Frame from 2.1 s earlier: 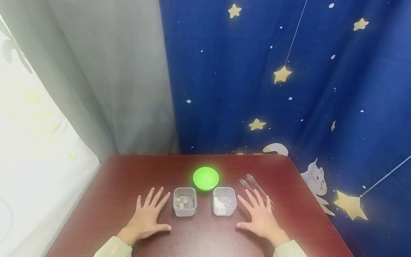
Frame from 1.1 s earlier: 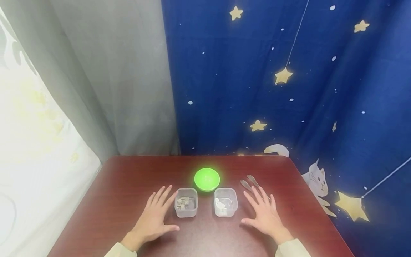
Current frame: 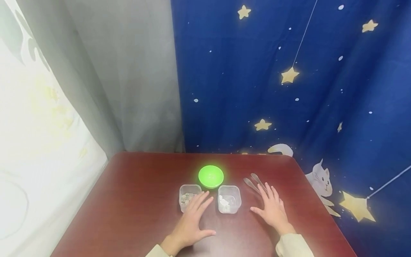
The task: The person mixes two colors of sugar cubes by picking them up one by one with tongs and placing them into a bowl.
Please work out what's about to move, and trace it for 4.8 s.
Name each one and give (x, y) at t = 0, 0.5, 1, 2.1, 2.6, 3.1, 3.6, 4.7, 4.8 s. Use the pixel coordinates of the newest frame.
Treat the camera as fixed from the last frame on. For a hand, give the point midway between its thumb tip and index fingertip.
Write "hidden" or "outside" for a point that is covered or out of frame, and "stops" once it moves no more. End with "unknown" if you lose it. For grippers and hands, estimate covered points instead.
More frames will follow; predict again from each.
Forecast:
metal tongs: (258, 187) (258, 187) (258, 187) (260, 189) (261, 188) (261, 187) (261, 184) (244, 193) (244, 193)
left hand: (210, 217) (218, 215) (219, 205) (220, 196) (222, 196) stops
right hand: (252, 197) (256, 194) (262, 193) (263, 195) (264, 193) (264, 191) (265, 189) (250, 194) (249, 194)

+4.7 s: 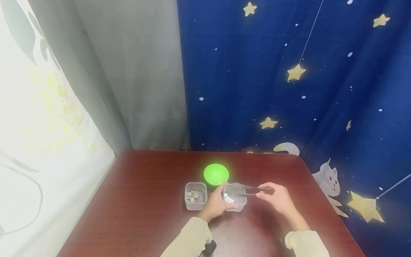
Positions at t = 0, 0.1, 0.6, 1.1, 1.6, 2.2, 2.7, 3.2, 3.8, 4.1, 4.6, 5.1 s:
metal tongs: (249, 191) (248, 191) (248, 191) (247, 193) (247, 194) (249, 190) (251, 189) (247, 192) (245, 194) (246, 193) (249, 187) (251, 182)
right hand: (255, 193) (254, 193) (251, 191) (249, 192) (248, 193) (252, 189) (253, 188) (248, 191) (245, 194) (246, 192) (251, 187) (254, 181)

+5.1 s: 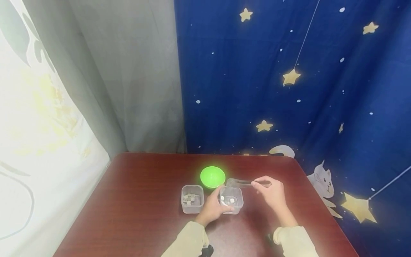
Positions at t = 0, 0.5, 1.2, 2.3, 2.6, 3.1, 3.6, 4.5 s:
metal tongs: (247, 183) (245, 178) (240, 174) (244, 182) (245, 186) (245, 191) (243, 194) (241, 198)
white sugar cube: (228, 183) (226, 177) (221, 173) (214, 183) stops
right hand: (250, 183) (247, 178) (241, 173) (247, 181) (249, 186) (247, 191) (244, 194) (241, 196)

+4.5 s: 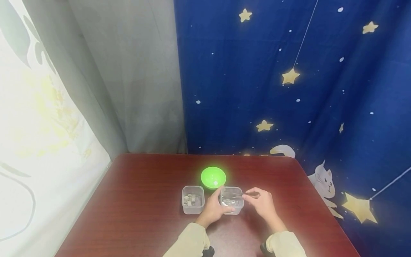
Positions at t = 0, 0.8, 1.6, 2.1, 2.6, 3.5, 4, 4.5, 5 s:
metal tongs: (241, 198) (241, 197) (244, 193) (246, 189) (246, 184) (239, 177) (238, 178) (242, 182) (246, 186)
white sugar cube: hidden hidden (225, 195) (225, 189) (224, 183) (218, 175) (209, 179) stops
right hand: (241, 196) (241, 197) (245, 194) (249, 190) (249, 185) (241, 179) (240, 179) (244, 183) (248, 188)

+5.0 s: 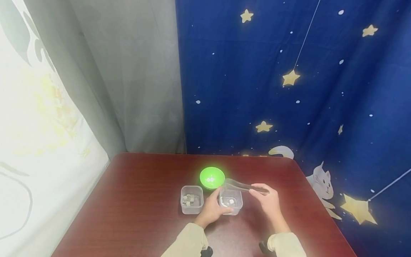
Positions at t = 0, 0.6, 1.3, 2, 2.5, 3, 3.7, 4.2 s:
metal tongs: (246, 187) (245, 192) (247, 190) (244, 194) (243, 196) (244, 196) (247, 193) (248, 187)
white sugar cube: (231, 201) (231, 201) (231, 201) hidden hidden hidden (230, 195) (229, 188)

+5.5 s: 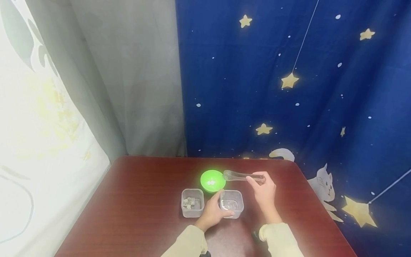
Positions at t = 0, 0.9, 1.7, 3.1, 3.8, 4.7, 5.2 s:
metal tongs: (244, 177) (243, 175) (247, 186) (245, 199) stops
white sugar cube: (225, 176) (210, 186) stops
right hand: (247, 176) (246, 175) (250, 186) (246, 197) stops

